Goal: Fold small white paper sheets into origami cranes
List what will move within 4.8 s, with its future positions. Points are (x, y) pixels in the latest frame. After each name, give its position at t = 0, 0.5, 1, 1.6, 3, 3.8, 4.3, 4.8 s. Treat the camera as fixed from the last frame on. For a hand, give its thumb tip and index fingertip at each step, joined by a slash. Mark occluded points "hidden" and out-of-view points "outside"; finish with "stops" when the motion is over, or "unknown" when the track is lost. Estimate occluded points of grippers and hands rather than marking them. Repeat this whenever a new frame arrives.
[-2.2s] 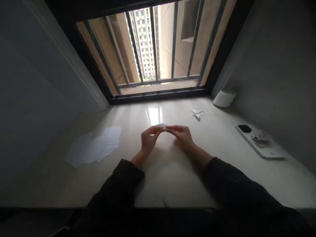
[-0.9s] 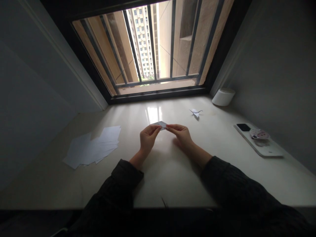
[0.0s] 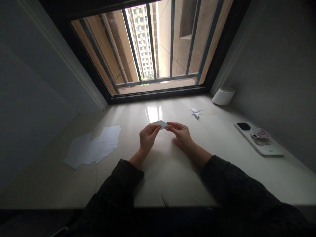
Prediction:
left hand: (160, 128)/(160, 127) (162, 128)/(153, 125) (162, 128)/(151, 125) (161, 128)/(158, 127) (161, 128)/(154, 131) (157, 126)/(151, 130) (161, 129)/(157, 125) (163, 130)/(164, 126)
right hand: (167, 128)/(167, 123) (166, 129)/(167, 124) (167, 129)/(168, 125) (167, 128)/(168, 123) (165, 130)/(167, 125) (166, 128)/(164, 122) (166, 127)/(166, 129) (165, 130)/(164, 125)

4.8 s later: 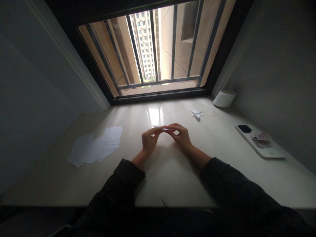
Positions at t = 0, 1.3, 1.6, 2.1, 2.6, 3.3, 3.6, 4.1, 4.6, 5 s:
left hand: (164, 131)/(165, 127) (163, 131)/(162, 128) (162, 130)/(161, 128) (162, 129)/(161, 127) (162, 129)/(161, 127) (162, 129)/(161, 127) (162, 128)/(158, 129) (161, 127)/(155, 131) (158, 125)/(152, 130) (159, 127)/(152, 129)

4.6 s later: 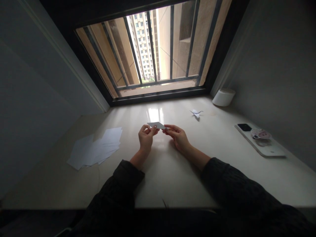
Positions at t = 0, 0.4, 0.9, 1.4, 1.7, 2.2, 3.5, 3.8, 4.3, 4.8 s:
partly folded white paper: (157, 126) (158, 126) (162, 132) (162, 125) (166, 126) (166, 129) (167, 127) stops
left hand: (157, 126)/(151, 131) (158, 127)/(151, 130) (161, 133)/(159, 126) (160, 128)/(159, 127) (163, 130)/(160, 128) (162, 130)/(159, 128) (162, 131)/(162, 130) (162, 131)/(161, 127) stops
right hand: (166, 131)/(165, 126) (166, 132)/(164, 131) (163, 133)/(160, 130) (164, 132)/(162, 124) (164, 132)/(162, 128) (165, 136)/(163, 128) (165, 131)/(165, 129) stops

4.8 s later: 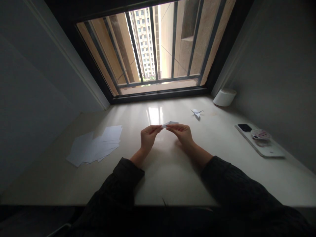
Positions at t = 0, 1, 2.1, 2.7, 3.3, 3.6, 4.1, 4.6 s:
left hand: (162, 129)/(161, 126) (163, 129)/(161, 126) (164, 129)/(162, 123) (165, 129)/(166, 131) (168, 131)/(169, 133) stops
right hand: (167, 129)/(167, 125) (169, 128)/(170, 124) (171, 125)/(173, 124) (169, 127)/(175, 125) (168, 127)/(167, 128) (170, 125)/(168, 126) (171, 124)/(168, 126) (176, 121)/(172, 123)

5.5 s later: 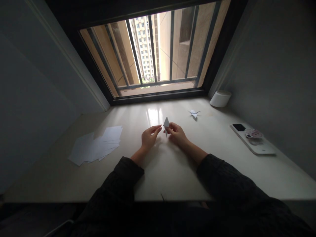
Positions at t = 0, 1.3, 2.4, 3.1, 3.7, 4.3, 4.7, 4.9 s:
partly folded white paper: (166, 125) (161, 127) (159, 126) (160, 127) (163, 128) (165, 125) stops

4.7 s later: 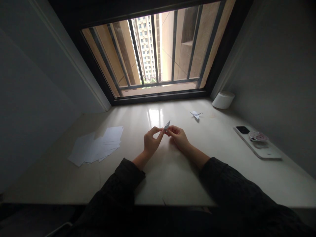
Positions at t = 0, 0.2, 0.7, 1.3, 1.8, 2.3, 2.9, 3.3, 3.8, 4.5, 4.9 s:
partly folded white paper: (166, 126) (166, 126) (163, 130) (163, 130) (163, 132) (161, 130) (161, 131) stops
left hand: (165, 132)/(164, 131) (164, 131)/(163, 130) (165, 132)/(164, 131) (163, 130)/(164, 130) (164, 130)/(165, 133) (162, 129)/(163, 130) (161, 129)/(163, 132) (161, 127)/(163, 129) stops
right hand: (166, 130)/(165, 131) (166, 131)/(165, 131) (165, 132)/(165, 133) (165, 131)/(164, 131) (164, 131)/(164, 132) (163, 132)/(164, 134) (162, 135)/(162, 138) (162, 135)/(162, 138) (161, 135)/(161, 139) (165, 131)/(162, 136) (163, 137)/(162, 134)

